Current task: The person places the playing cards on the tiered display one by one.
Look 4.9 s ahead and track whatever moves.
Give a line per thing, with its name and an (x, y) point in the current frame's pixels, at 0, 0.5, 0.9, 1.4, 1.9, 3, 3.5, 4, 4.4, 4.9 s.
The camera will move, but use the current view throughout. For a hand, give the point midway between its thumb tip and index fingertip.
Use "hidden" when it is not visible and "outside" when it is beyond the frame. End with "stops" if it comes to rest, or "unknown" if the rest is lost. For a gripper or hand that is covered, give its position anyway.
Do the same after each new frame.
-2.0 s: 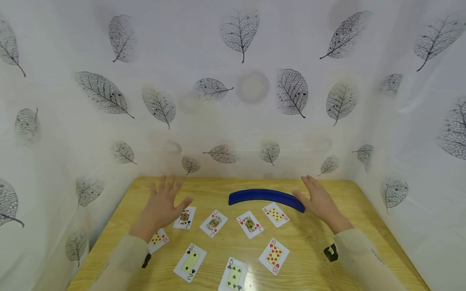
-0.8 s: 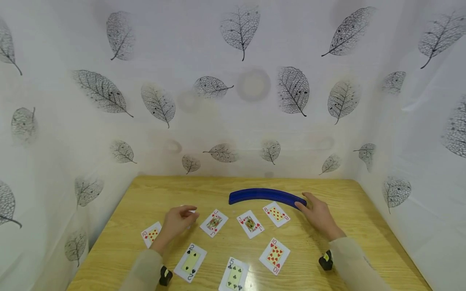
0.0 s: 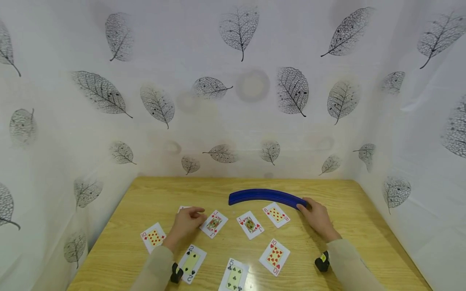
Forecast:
jack of diamonds playing card: (214, 224) (214, 224) (214, 224) (214, 224) (214, 224) (213, 223) (213, 222) (213, 220) (212, 216) (221, 204)
left hand: (205, 214) (210, 216) (214, 216) (214, 216) (214, 217) (213, 216) (212, 215) (210, 212) (210, 205) (217, 198)

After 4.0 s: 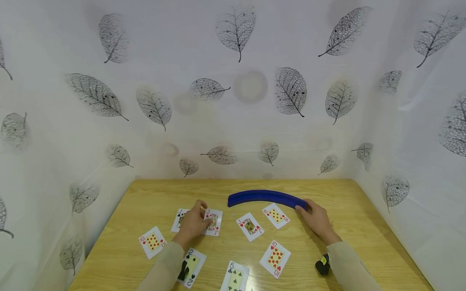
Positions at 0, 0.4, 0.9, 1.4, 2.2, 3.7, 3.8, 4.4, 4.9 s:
jack of diamonds playing card: (212, 222) (212, 219) (220, 207) (238, 200) (268, 190) (297, 189) (297, 190) stops
left hand: (209, 214) (209, 207) (216, 200) (232, 194) (263, 186) (292, 184) (293, 185) stops

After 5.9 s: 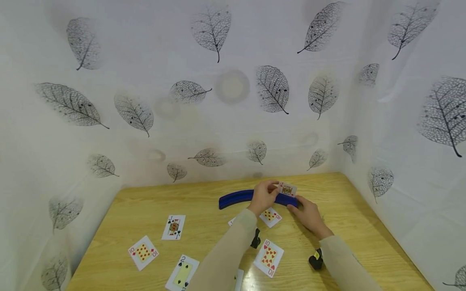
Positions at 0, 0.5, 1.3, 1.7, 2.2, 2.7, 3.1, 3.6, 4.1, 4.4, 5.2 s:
left hand: (280, 186) (267, 191) (262, 214) (263, 217) (261, 216) (260, 216) (261, 216) (260, 212) (260, 208) (262, 207) (268, 203)

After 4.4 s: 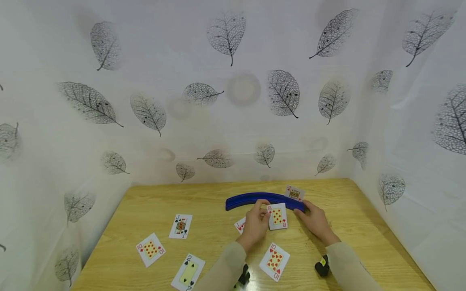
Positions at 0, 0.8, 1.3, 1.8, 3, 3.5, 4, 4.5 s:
ten of diamonds playing card: (277, 217) (281, 213) (283, 206) (287, 203) (293, 200) stops
left hand: (270, 210) (276, 206) (277, 200) (281, 196) (288, 193) stops

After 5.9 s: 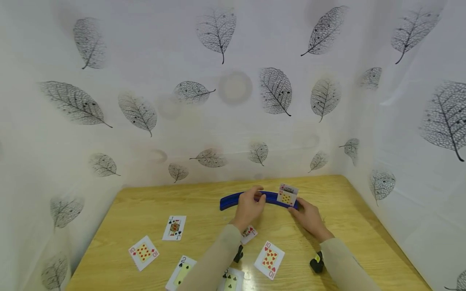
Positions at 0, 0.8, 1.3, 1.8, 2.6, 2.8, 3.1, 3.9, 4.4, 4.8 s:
left hand: (265, 192) (233, 198) (210, 202) (190, 210) (171, 222) stops

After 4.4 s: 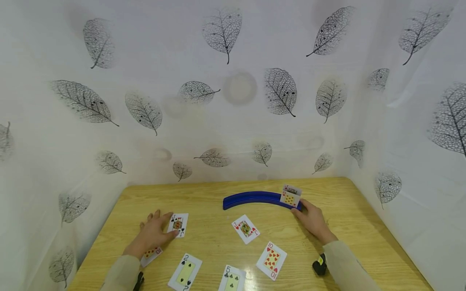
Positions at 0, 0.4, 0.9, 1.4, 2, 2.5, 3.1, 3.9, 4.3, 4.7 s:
jack of spades playing card: (177, 225) (177, 225) (177, 224) (177, 223) (181, 219) (190, 210) (205, 202) (223, 193) (232, 191) (239, 189)
left hand: (175, 223) (175, 223) (175, 223) (171, 215) (174, 212) (182, 204) (198, 198) (217, 190) (226, 188) (232, 185)

